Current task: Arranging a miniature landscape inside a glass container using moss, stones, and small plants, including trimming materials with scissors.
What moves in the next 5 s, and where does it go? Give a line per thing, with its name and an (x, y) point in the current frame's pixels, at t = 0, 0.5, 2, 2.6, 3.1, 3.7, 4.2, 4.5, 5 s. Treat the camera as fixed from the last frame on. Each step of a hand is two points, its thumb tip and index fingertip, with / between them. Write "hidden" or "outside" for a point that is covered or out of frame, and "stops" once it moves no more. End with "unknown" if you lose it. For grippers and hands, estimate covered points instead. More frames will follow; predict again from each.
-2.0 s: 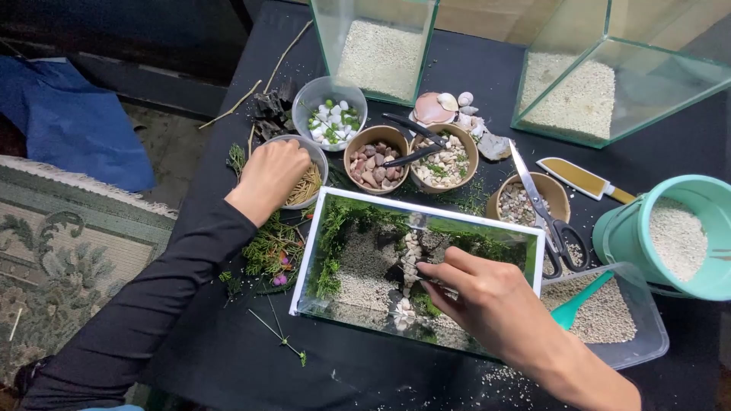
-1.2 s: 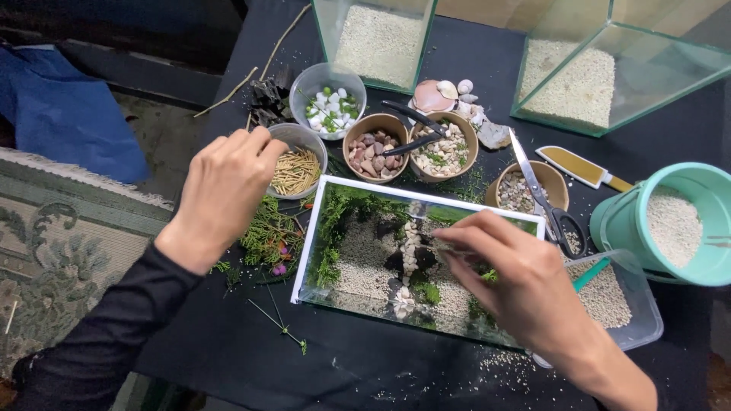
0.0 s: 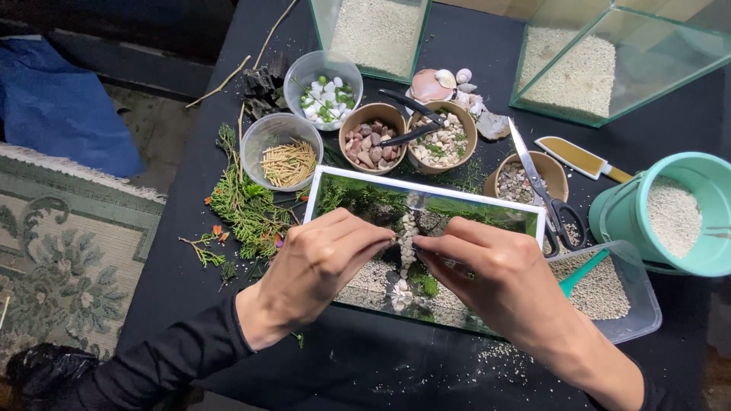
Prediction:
left hand: (387, 246)/(390, 232) (377, 238)/(378, 215) (373, 224)/(375, 206) (345, 235)/(351, 246) (344, 248)/(345, 259) (346, 251)/(338, 263) (348, 254)/(339, 264) (348, 252)/(344, 260) (343, 189)/(335, 172)
right hand: (421, 260)/(414, 240) (420, 258)/(411, 245) (415, 235)/(405, 232) (418, 240)/(401, 236) (421, 240)/(406, 249) (413, 241)/(406, 250) (411, 242)/(405, 252) (412, 241)/(405, 249) (407, 246)/(408, 245)

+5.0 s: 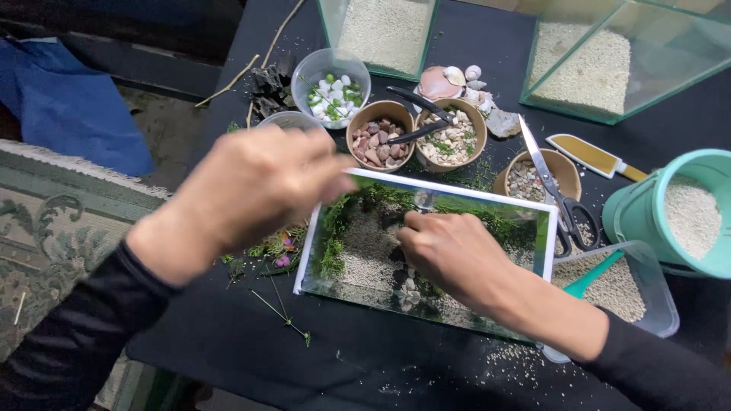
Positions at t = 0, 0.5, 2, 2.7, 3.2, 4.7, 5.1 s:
metal tweezers: hidden (442, 262) (454, 203) (451, 222) (447, 233) hidden hidden
left hand: (349, 185)/(341, 167) (277, 152)/(276, 157) (417, 197)/(400, 210) (405, 219)/(391, 216) (403, 217)/(391, 217) (359, 241)/(362, 245) (361, 245)/(361, 249)
right hand: (414, 243)/(415, 242) (442, 269)/(434, 249) (421, 212)/(418, 193) (417, 236)/(416, 198) (455, 245)/(436, 212) (436, 244)/(417, 253) (433, 244)/(417, 252)

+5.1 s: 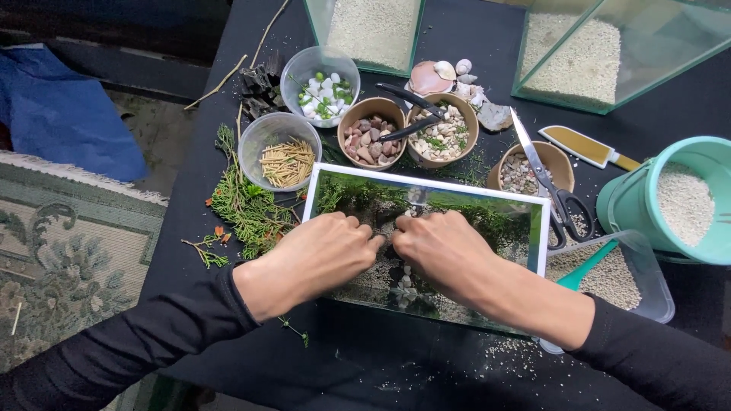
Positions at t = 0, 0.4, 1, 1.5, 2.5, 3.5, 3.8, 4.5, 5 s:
left hand: (355, 242)/(356, 247) (356, 244)/(355, 249) (355, 246)/(353, 250) (354, 247)/(348, 255) (353, 244)/(352, 250) (345, 224)/(349, 230) (341, 222)/(347, 227) (345, 224)/(349, 227) (347, 221)/(348, 225)
right hand: (428, 239)/(413, 248) (427, 239)/(412, 245) (422, 237)/(410, 245) (421, 239)/(407, 245) (416, 243)/(411, 251) (413, 238)/(411, 245) (413, 234)/(409, 242) stops

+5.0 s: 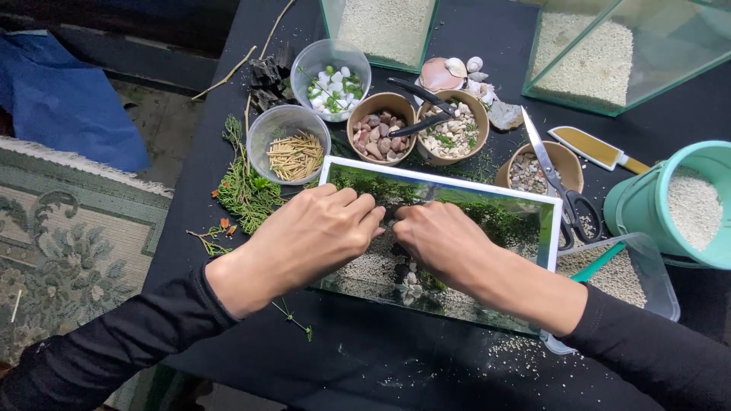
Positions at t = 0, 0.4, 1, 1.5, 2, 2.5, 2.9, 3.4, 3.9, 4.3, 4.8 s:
metal tweezers: hidden hidden hidden hidden hidden (443, 250) (449, 255) (461, 228) (458, 192) (456, 202) (453, 216)
left hand: (356, 216)/(356, 220) (361, 212)/(358, 213) (363, 215)/(360, 214) (363, 207)/(359, 200) (310, 135)/(310, 116) (284, 138)/(286, 136) (300, 135)/(301, 137) (296, 112)/(288, 103) (433, 184)/(418, 188) (433, 214)/(406, 193) (418, 227)/(405, 213)
right hand: (417, 229)/(414, 242) (426, 230)/(416, 238) (423, 230)/(418, 241) (419, 227)/(417, 236) (422, 231)/(405, 219) (438, 260)/(423, 229) (440, 263)/(426, 234) (457, 244)/(441, 209) (441, 197)/(438, 178) (445, 204)/(436, 192) (415, 227)/(416, 213)

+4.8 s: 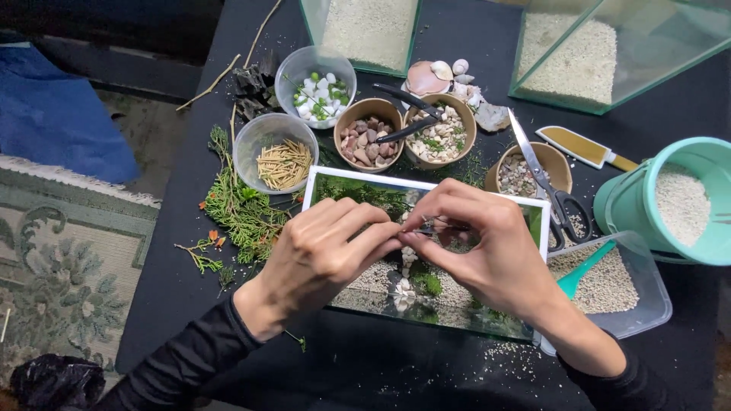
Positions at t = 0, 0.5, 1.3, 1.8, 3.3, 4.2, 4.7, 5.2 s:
metal tweezers: (440, 229) (446, 229) (430, 241) hidden hidden hidden hidden hidden
left hand: (405, 242)/(392, 227) (391, 232)/(383, 229) (382, 229)/(376, 230) (391, 224)/(385, 205) (349, 233)/(352, 240) (345, 248)/(347, 251) stops
right hand: (401, 241)/(403, 227) (465, 247)/(420, 188) (443, 253)/(417, 230) (424, 247)/(413, 230) (425, 239)/(413, 249) (425, 242)/(411, 250) (419, 243)/(411, 254) (420, 243)/(415, 248)

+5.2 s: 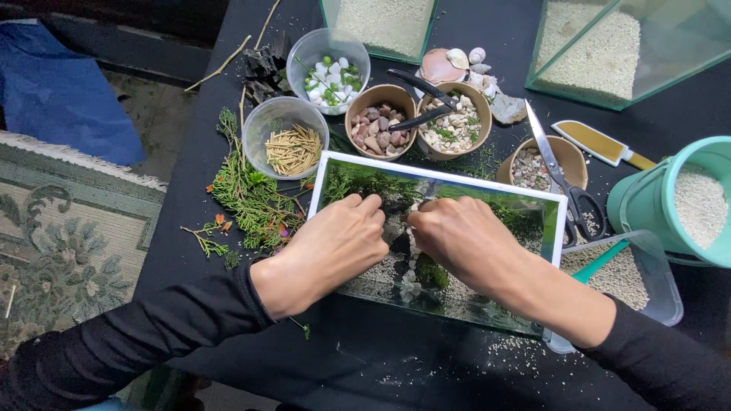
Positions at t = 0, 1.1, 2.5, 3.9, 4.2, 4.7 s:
metal tweezers: hidden (440, 253) (442, 205) (449, 232) (442, 228) hidden
left hand: (353, 236)/(356, 239) (254, 138)/(259, 154) (396, 201)/(397, 202) (404, 214)/(389, 216) (401, 211)/(385, 215) (386, 224)/(377, 205)
right hand: (431, 231)/(425, 237) (451, 270)/(434, 246) (425, 215)/(416, 201) (460, 246)/(437, 212) (451, 242)/(430, 209) (434, 238)/(417, 226)

